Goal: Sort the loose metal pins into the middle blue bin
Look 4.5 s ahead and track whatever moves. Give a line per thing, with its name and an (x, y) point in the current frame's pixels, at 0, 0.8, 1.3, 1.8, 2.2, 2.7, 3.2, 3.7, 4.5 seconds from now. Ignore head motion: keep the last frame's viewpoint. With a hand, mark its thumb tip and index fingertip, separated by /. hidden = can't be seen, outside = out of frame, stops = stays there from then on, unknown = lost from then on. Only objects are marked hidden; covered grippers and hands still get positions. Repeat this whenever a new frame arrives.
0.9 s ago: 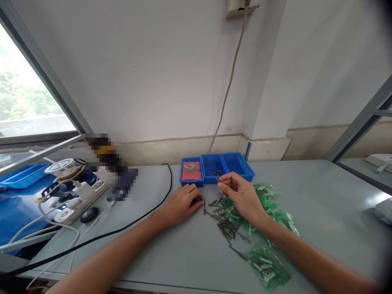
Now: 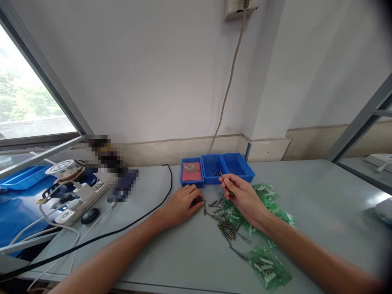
thin metal pin: (222, 176) (221, 179) (220, 179) (223, 179) (223, 179) (222, 181) (216, 183) (213, 187) (222, 175)
right hand: (223, 176)/(220, 181) (220, 180)/(224, 184) (220, 181)/(223, 185) (224, 180)/(225, 188) (225, 181)/(228, 189) (224, 181)/(226, 189) (220, 184)/(221, 186) (218, 186)/(217, 190) (225, 176)/(226, 186)

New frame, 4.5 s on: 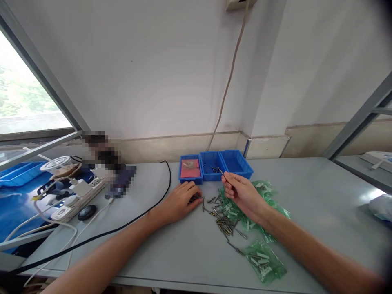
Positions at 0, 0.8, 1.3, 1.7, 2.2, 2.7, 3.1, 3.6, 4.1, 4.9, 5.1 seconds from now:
thin metal pin: (221, 171) (215, 178) (222, 172) hidden hidden hidden hidden hidden hidden hidden hidden
thin metal pin: (211, 200) (211, 200) (211, 200) (210, 200) (209, 197) (216, 180) (216, 180) (216, 179) (214, 187) (220, 175) (218, 173)
right hand: (223, 172)/(225, 183) (217, 180)/(220, 186) (223, 172)/(223, 180) (211, 197)/(213, 196) (214, 195)/(214, 200) (221, 179)/(214, 180) (218, 181)/(214, 180) (217, 180)/(217, 184) (215, 186)/(219, 190) (221, 174)/(220, 185) (220, 176)/(218, 181)

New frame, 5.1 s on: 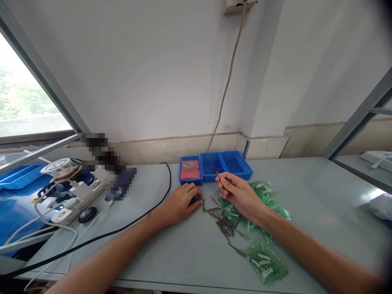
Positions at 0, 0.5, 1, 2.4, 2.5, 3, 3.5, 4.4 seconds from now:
thin metal pin: (218, 174) (215, 179) (212, 185) (214, 179) (213, 180) (215, 179) (220, 172) (190, 222)
thin metal pin: (214, 201) (214, 201) (214, 201) (214, 201) (214, 201) (214, 201) (214, 201) (211, 193)
right hand: (220, 177)/(218, 182) (216, 180)/(214, 182) (217, 187)/(214, 189) (218, 181)/(214, 184) (218, 183)/(215, 184) (217, 180)/(220, 186) (224, 170)/(222, 175) (214, 192)/(215, 197)

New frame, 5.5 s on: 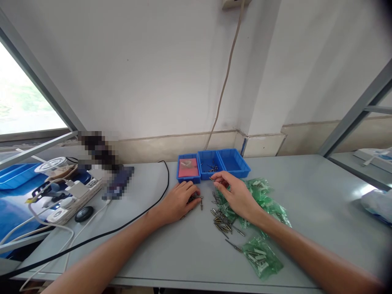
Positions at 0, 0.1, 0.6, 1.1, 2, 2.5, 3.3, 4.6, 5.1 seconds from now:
thin metal pin: (211, 180) (213, 179) (213, 179) (212, 179) (213, 178) (213, 179) (215, 178) (218, 174) (215, 175)
right hand: (218, 182)/(212, 180) (217, 182)/(212, 179) (217, 181)/(212, 180) (217, 182)/(212, 180) (218, 179)/(213, 180) (218, 179)/(212, 180) (216, 179)/(216, 183) (219, 173)/(216, 181) (215, 177)/(216, 180)

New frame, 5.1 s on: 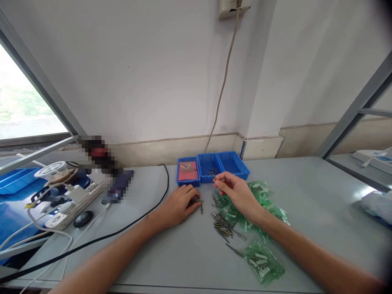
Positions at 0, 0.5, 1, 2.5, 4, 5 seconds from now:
thin metal pin: (214, 178) (211, 182) (215, 176) (209, 187) (220, 174) hidden
right hand: (215, 180)/(215, 183) (214, 183)/(216, 187) (218, 177)/(215, 185) (213, 188)/(214, 190) (220, 173)/(222, 181) (208, 211)/(215, 209)

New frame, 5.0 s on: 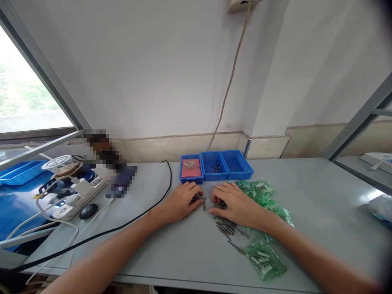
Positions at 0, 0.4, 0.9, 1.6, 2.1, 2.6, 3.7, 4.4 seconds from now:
thin metal pin: hidden hidden (214, 196) (217, 181) (217, 180) (218, 178) (218, 178) (216, 176)
right hand: (211, 209)/(218, 207) (214, 203)/(219, 207) (215, 195)/(217, 200) (220, 183)/(216, 183) (218, 181)/(216, 181) (219, 178)/(219, 184) (219, 178)/(223, 187) (219, 179)/(216, 182)

